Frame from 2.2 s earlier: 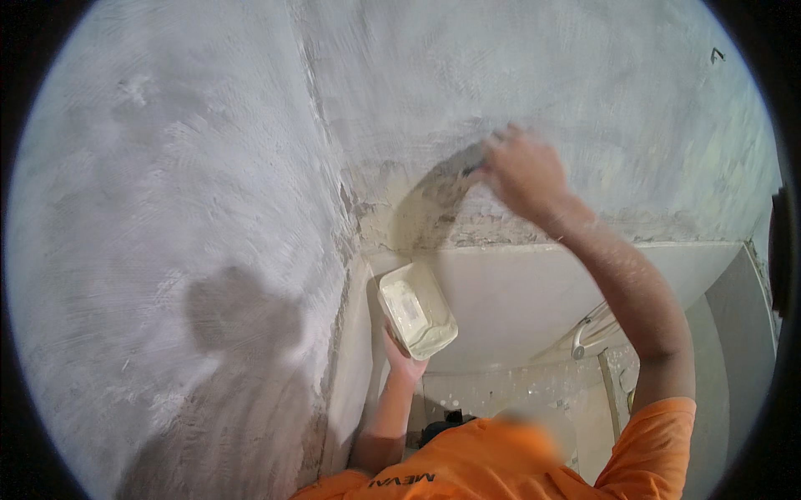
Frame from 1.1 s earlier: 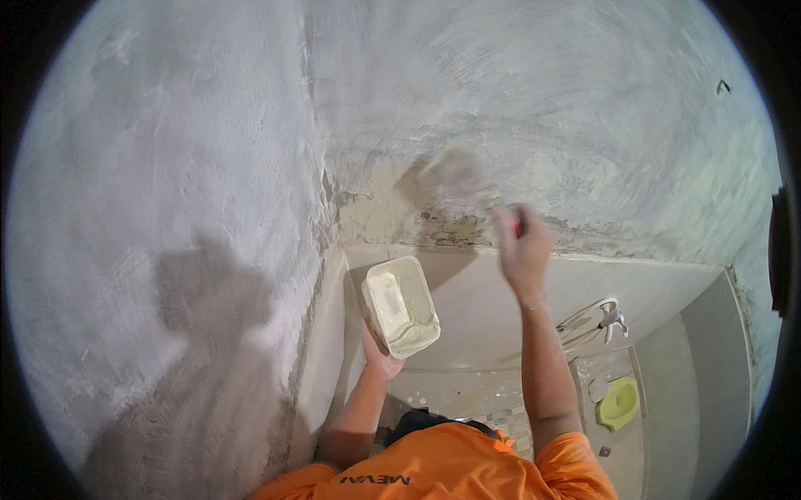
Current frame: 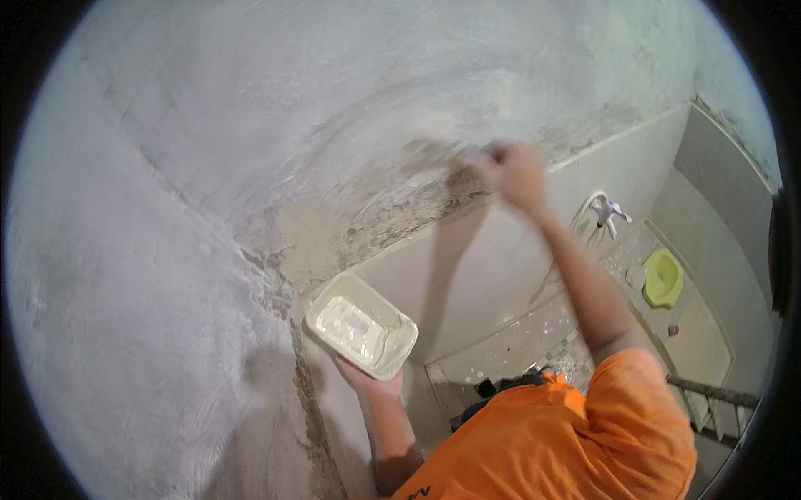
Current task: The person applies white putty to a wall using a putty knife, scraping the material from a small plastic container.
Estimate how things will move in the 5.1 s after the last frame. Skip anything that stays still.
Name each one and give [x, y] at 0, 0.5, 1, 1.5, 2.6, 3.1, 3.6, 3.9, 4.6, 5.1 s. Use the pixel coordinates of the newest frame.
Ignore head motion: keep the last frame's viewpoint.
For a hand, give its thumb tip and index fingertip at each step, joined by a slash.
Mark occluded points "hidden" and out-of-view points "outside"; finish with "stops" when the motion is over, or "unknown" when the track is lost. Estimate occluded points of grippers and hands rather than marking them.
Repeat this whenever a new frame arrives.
white plastic putty container: [362, 326] [395, 325] [416, 299] [461, 262] [474, 268] [540, 269] [562, 308] [541, 306] [526, 282] [522, 275]
putty knife with red and black handle: [457, 157] [580, 139] [490, 158] [596, 179] [586, 252] [612, 303] [642, 271] [610, 296] [601, 289] [608, 303]
left hand: [335, 337]/[344, 310] [429, 342]/[397, 323] [390, 314]/[395, 290] [424, 273]/[441, 250] [457, 310]/[449, 276] [527, 310]/[515, 270] [544, 339]/[518, 329] [534, 335]/[510, 323] [502, 314]/[503, 288] [494, 302]/[496, 285]
right hand: [467, 159]/[488, 164] [587, 162]/[587, 190] [504, 191]/[508, 203] [594, 207]/[589, 217] [606, 263]/[604, 284] [630, 304]/[628, 326] [662, 298]/[657, 268] [636, 328]/[626, 300] [641, 307]/[631, 282] [642, 322]/[633, 304]

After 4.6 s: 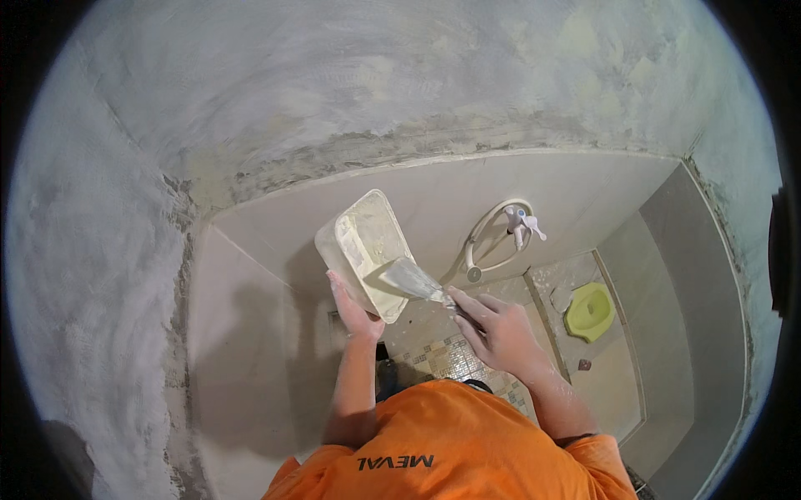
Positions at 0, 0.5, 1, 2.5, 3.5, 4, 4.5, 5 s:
white plastic putty container: [367, 254] [373, 247] [376, 274] [426, 286] [373, 329] [363, 295] [361, 254] [324, 219]
putty knife with red and black handle: [418, 284] [428, 300] [410, 311] [415, 323] [370, 330] [377, 284] [438, 254] [494, 153]
left hand: [327, 272]/[350, 253] [331, 261]/[352, 249] [339, 283]/[362, 271] [397, 277]/[415, 280] [354, 304]/[372, 314] [337, 288]/[359, 288] [334, 264]/[353, 253] [289, 236]/[310, 214]
right hand: [464, 319]/[457, 290] [462, 335]/[459, 313] [443, 343]/[437, 318] [425, 357]/[427, 336] [389, 322]/[383, 316] [409, 290]/[400, 290] [442, 292]/[434, 280] [482, 170]/[476, 176]

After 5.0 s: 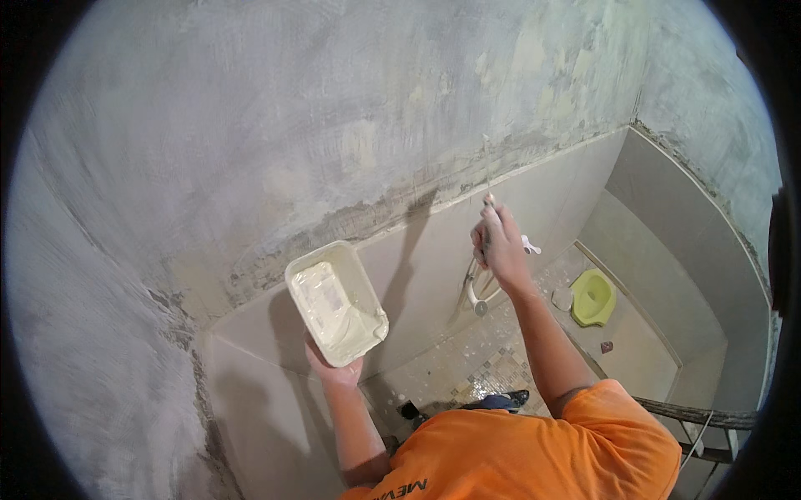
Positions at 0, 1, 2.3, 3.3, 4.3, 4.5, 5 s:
white plastic putty container: [337, 302] [322, 298] [289, 311] [342, 296] [390, 263] [411, 264] [490, 207]
putty knife with red and black handle: [488, 190] [407, 185] [421, 209] [485, 149] [522, 131] [572, 139] [565, 226]
left hand: [306, 329]/[320, 301] [296, 329]/[308, 301] [272, 342]/[279, 313] [322, 317]/[327, 292] [366, 278]/[375, 263] [386, 276]/[394, 259] [467, 205]/[469, 204]
right hand: [483, 209]/[477, 216] [396, 226]/[414, 205] [421, 248]/[437, 221] [507, 153]/[511, 158] [537, 138]/[541, 144] [571, 159]/[571, 174] [588, 251]/[586, 239]

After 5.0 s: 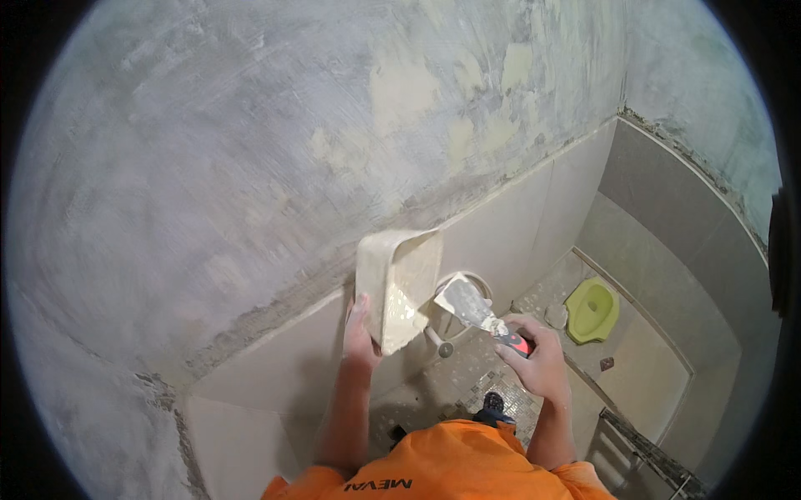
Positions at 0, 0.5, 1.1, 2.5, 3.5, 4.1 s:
white plastic putty container: [397, 286] [498, 256] [452, 253] [519, 214] [513, 228] [474, 217]
putty knife with red and black handle: [478, 312] [549, 301] [566, 294] [556, 247] [587, 225] [551, 290]
left hand: [361, 294]/[378, 281] [459, 259]/[475, 257] [453, 250]/[475, 230] [482, 225]/[504, 217] [482, 240]/[499, 231] [444, 235]/[461, 221]
right hand: [503, 347]/[509, 326] [569, 339]/[571, 314] [591, 325]/[589, 301] [587, 282]/[579, 263] [592, 265]/[583, 251] [583, 319]/[577, 293]

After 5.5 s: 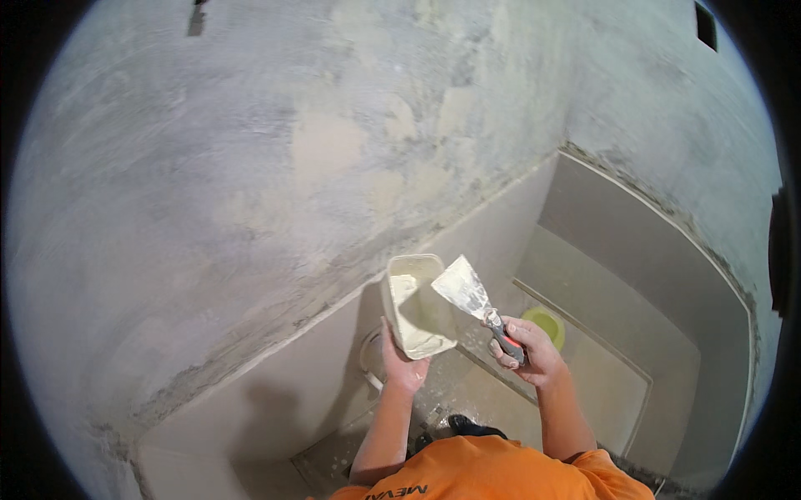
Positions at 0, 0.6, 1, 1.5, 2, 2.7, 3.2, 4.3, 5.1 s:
white plastic putty container: [418, 306] [327, 329] [274, 391] [289, 378] [313, 358] [301, 370] [303, 379] [275, 401] [274, 393]
putty knife with red and black handle: [473, 300] [392, 222] [343, 247] [337, 214] [396, 260] [380, 264] [361, 269] [397, 254] [352, 263]
left hand: [383, 322]/[407, 307] [310, 366]/[309, 343] [274, 419]/[275, 398] [279, 412]/[285, 388] [294, 389]/[298, 366] [286, 398]/[291, 376] [289, 410]/[293, 388] [261, 430]/[264, 408] [261, 416]/[265, 395]
right hand: [507, 325]/[488, 324] [412, 259]/[408, 228] [362, 286]/[355, 253] [369, 235]/[375, 246] [415, 273]/[429, 289] [398, 278]/[406, 292] [383, 286]/[391, 292] [413, 266]/[425, 277] [375, 286]/[385, 299]

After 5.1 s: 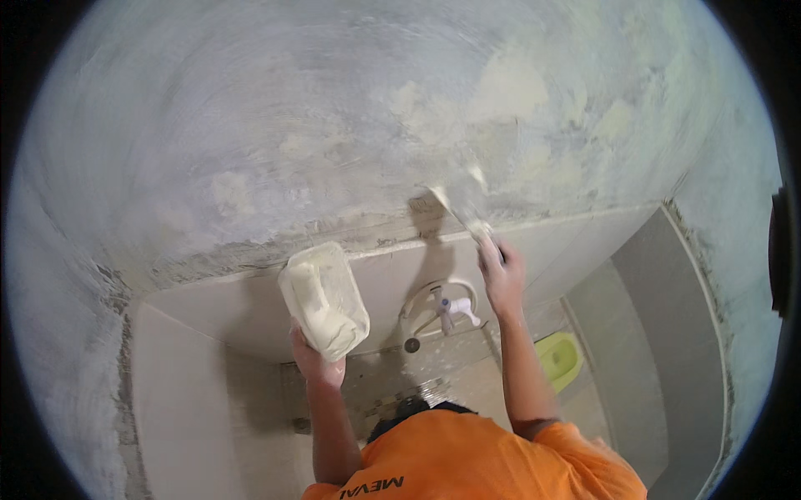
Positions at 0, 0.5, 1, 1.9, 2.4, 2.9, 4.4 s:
white plastic putty container: [324, 301] [315, 309] [316, 297] [317, 306] [317, 336] [343, 337] [182, 339]
putty knife with red and black handle: [468, 207] [511, 224] [474, 199] [461, 190] [513, 205] [481, 220] [302, 352]
left hand: [300, 320]/[311, 299] [281, 332]/[297, 312] [284, 321]/[301, 298] [285, 331]/[299, 306] [285, 364]/[298, 339] [304, 359]/[320, 335] [168, 375]/[180, 340]
right hand: [482, 240]/[482, 257] [519, 244]/[523, 261] [487, 214]/[501, 232] [474, 205]/[490, 224] [525, 232]/[532, 261] [484, 235]/[482, 262] [314, 381]/[317, 381]

